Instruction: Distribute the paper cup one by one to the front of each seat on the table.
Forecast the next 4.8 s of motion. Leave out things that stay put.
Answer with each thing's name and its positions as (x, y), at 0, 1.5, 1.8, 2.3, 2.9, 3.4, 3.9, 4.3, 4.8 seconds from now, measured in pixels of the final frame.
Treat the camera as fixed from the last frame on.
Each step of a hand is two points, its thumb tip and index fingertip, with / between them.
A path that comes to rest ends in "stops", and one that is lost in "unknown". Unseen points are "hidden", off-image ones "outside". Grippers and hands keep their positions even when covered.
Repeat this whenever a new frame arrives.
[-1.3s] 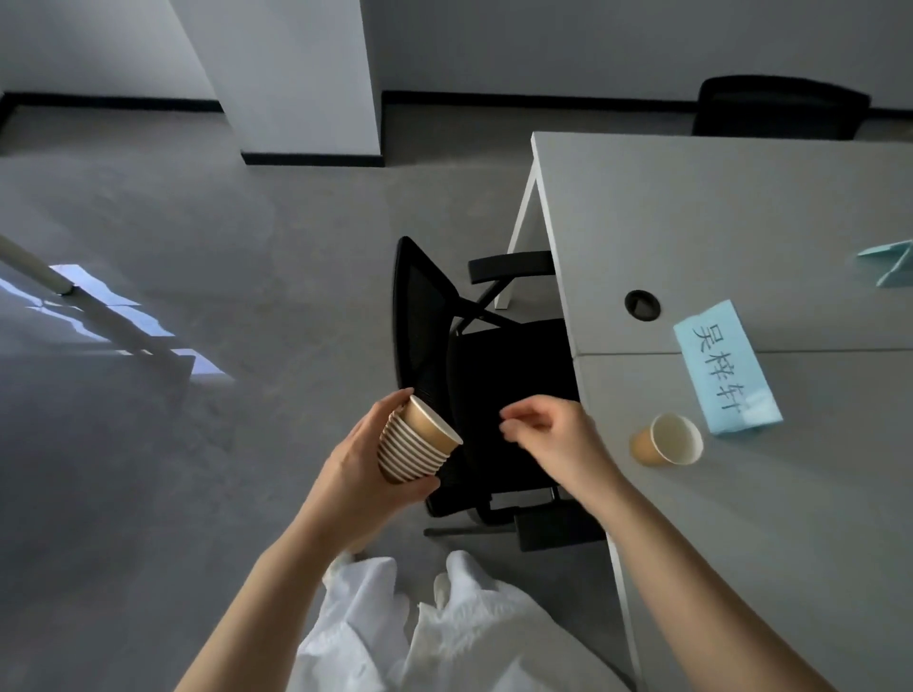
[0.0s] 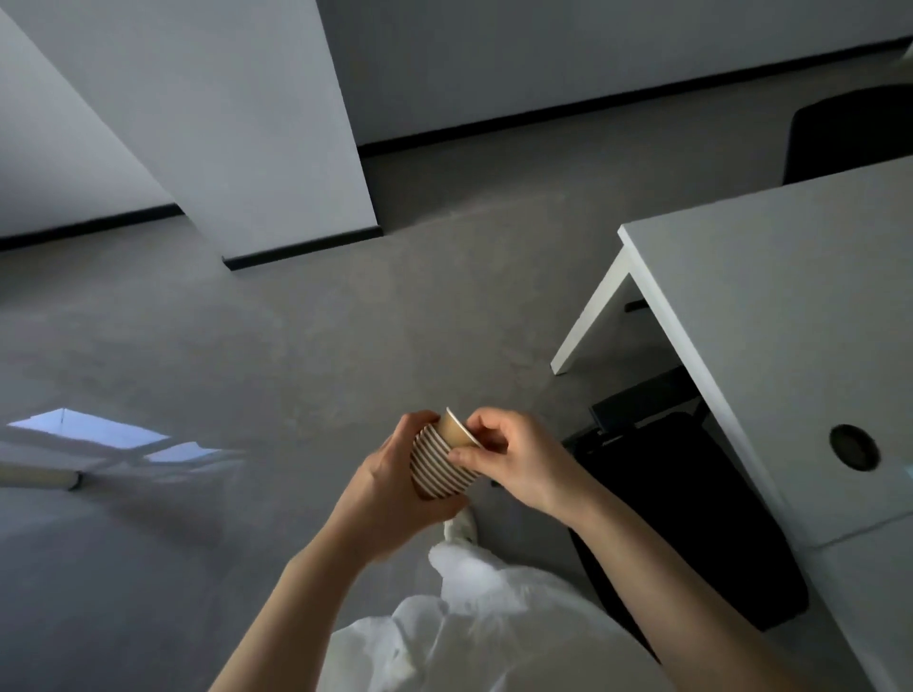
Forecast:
stack of brown paper cups: (438, 462) (593, 50) (658, 22) outside (861, 1) (894, 9) outside outside outside
brown paper cup: (456, 431) (625, 82) (692, 55) (783, 59) (902, 137) outside stops
left hand: (461, 502)/(441, 427) (594, 66)/(618, 38) (659, 37)/(680, 12) outside (860, 13)/outside (892, 22)/outside (897, 9)/outside outside outside
right hand: (449, 454)/(458, 450) (645, 51)/(641, 54) (722, 21)/(714, 25) (808, 27)/(811, 33) outside outside outside outside outside

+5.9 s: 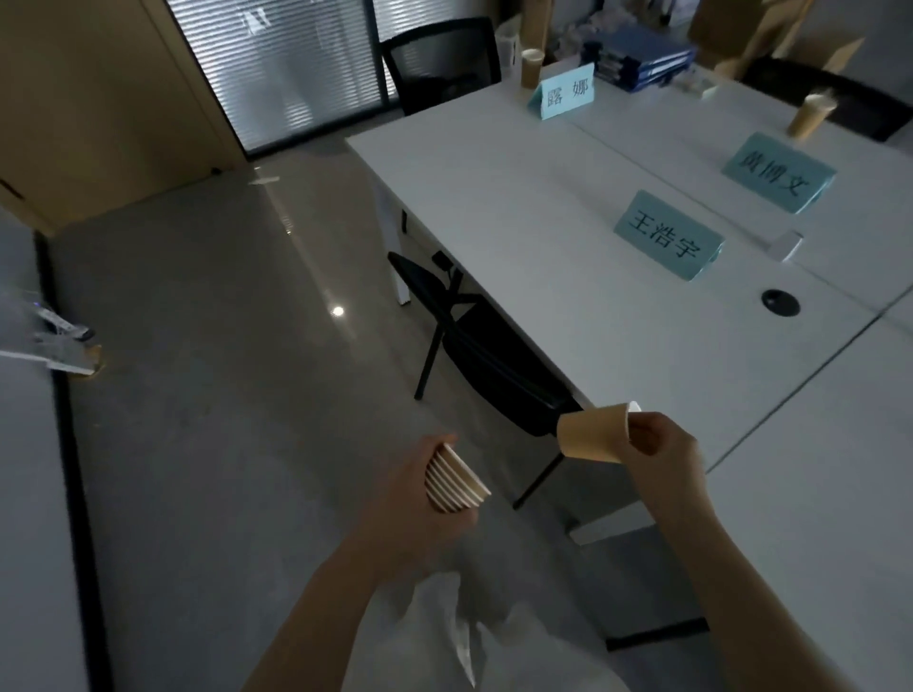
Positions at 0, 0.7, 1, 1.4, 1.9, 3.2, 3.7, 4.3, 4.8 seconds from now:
stack of brown paper cups: (448, 485) (472, 324) (486, 301) (465, 261) (365, 237) (316, 79) (412, 70) (466, 129) (461, 152)
brown paper cup: (596, 432) (605, 338) (604, 326) (609, 332) stops
left hand: (473, 513)/(455, 441) (491, 333)/(479, 292) (506, 304)/(495, 268) (483, 261)/(473, 228) (376, 234)/(376, 203) (329, 50)/(324, 56) (422, 50)/(418, 51) (468, 117)/(471, 119) (457, 138)/(458, 138)
right hand: (616, 434)/(620, 420) (606, 322)/(607, 318) (596, 314)/(596, 305) (536, 256)/(530, 255) (374, 207)/(375, 217) (355, 80)/(346, 76) (395, 66)/(394, 63) (450, 123)/(449, 119) (452, 138)/(460, 149)

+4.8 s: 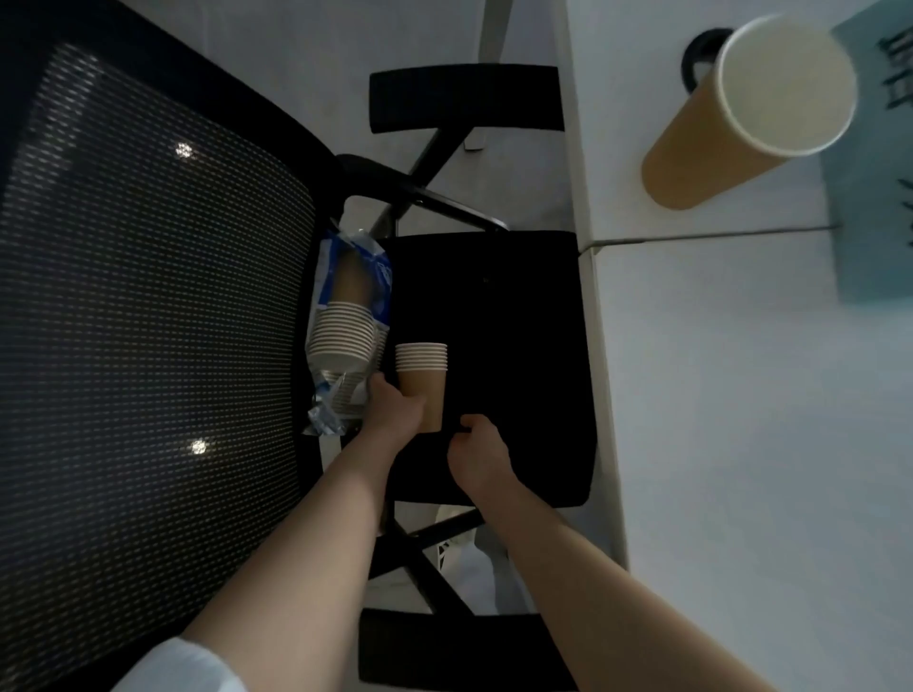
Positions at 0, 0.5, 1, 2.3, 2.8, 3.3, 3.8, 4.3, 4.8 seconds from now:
brown paper cup: (749, 114) (749, 114) (749, 114) outside outside outside outside hidden hidden
left hand: (418, 396)/(378, 368) (443, 454)/(437, 428) (708, 443)/(658, 356) (801, 637)/(758, 549) (796, 689)/(782, 599) outside outside outside outside
right hand: (453, 437)/(465, 414) (558, 476)/(536, 425) (756, 207)/(824, 125) outside outside outside outside outside outside

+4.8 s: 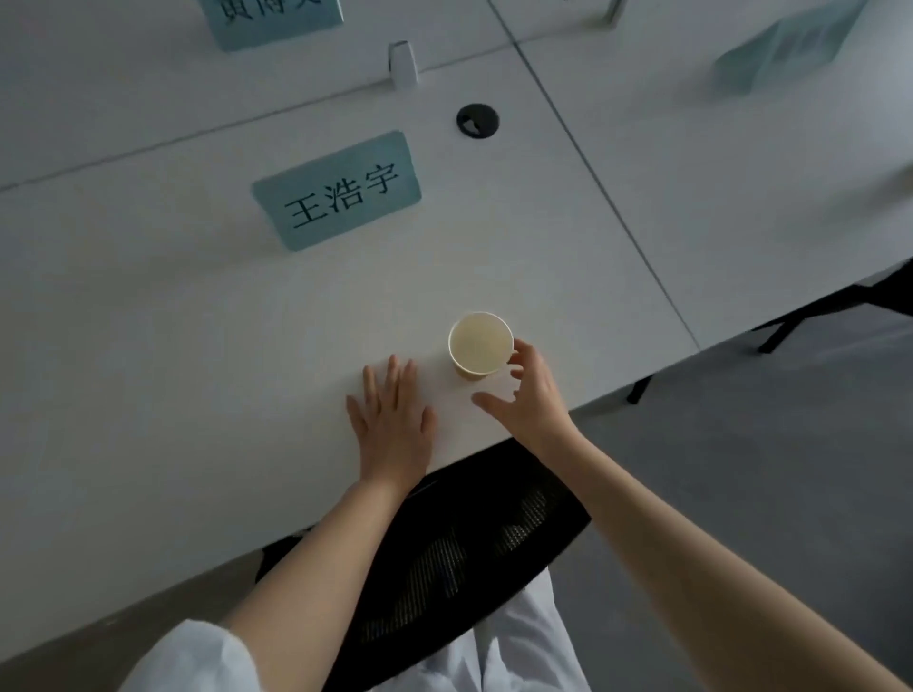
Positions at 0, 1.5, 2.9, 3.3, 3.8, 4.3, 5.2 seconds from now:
brown paper cup: (479, 347) (443, 159) (412, 178) (412, 178) hidden hidden hidden
left hand: (426, 406)/(405, 363) (446, 325)/(408, 299) (723, 341)/(696, 324) outside/(893, 322) outside outside/(887, 175) outside/(885, 186)
right hand: (472, 399)/(508, 344) (432, 181)/(452, 143) (896, 376)/(883, 353) outside outside outside outside

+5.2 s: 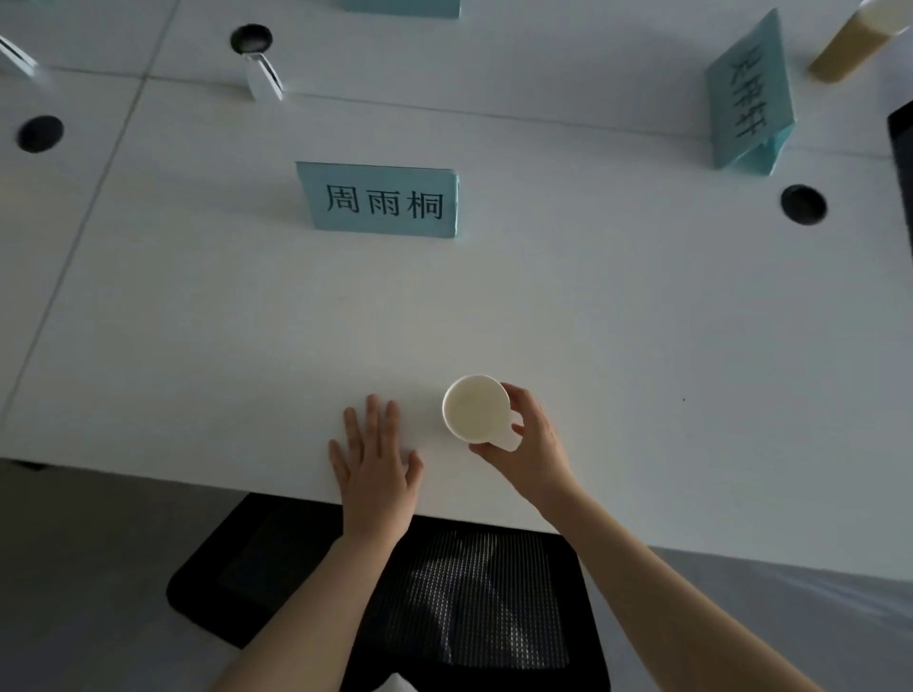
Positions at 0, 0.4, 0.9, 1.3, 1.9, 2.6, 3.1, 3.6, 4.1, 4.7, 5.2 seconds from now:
brown paper cup: (478, 411) (508, 305) (496, 207) stops
left hand: (410, 453)/(386, 409) (412, 361)/(396, 326) (416, 342)/(395, 305) (417, 340)/(394, 304) (505, 459)/(486, 407) outside outside outside outside outside outside
right hand: (469, 447)/(493, 390) (488, 332)/(526, 297) (476, 221)/(513, 200) (500, 271)/(521, 239) (683, 518)/(692, 489) outside outside outside outside outside outside

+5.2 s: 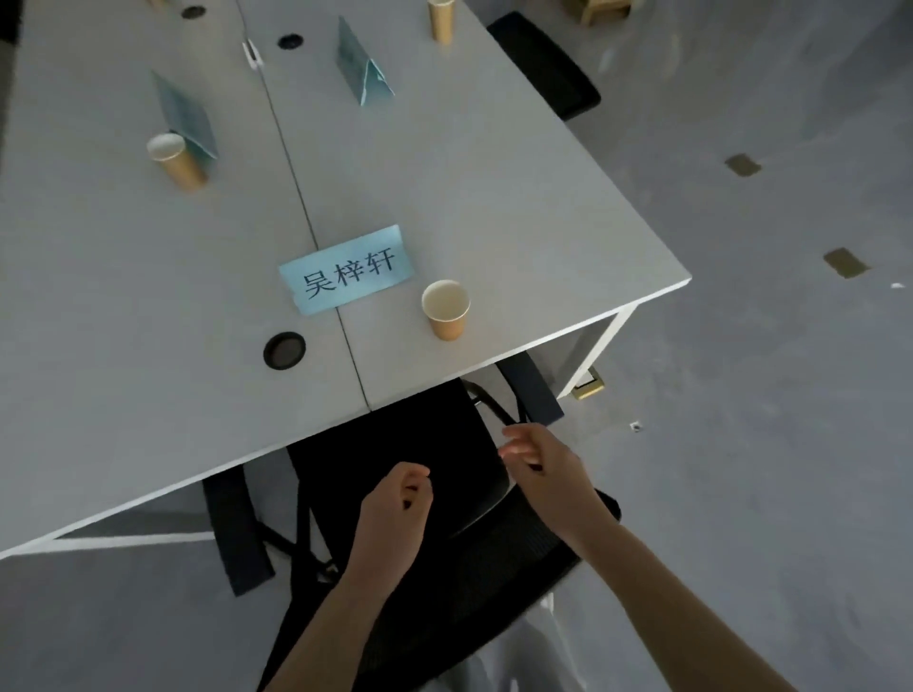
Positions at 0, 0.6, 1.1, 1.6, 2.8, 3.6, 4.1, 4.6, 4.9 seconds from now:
brown paper cup: (447, 310) (447, 310) (442, 268) (429, 236) (425, 244) (425, 244) (425, 244) (425, 244) hidden
left hand: (428, 480)/(434, 473) (419, 353)/(392, 333) (414, 336)/(380, 315) (411, 328)/(377, 303) (737, 363)/(729, 362) (731, 131)/(719, 137) (677, 79)/(668, 81) (598, 27)/(587, 28) (541, 26)/(529, 30)
right hand: (509, 454)/(500, 435) (468, 337)/(480, 299) (426, 287)/(450, 259) (417, 258)/(439, 231) (860, 329)/(842, 325) (803, 127)/(791, 125) (729, 40)/(718, 41) outside outside

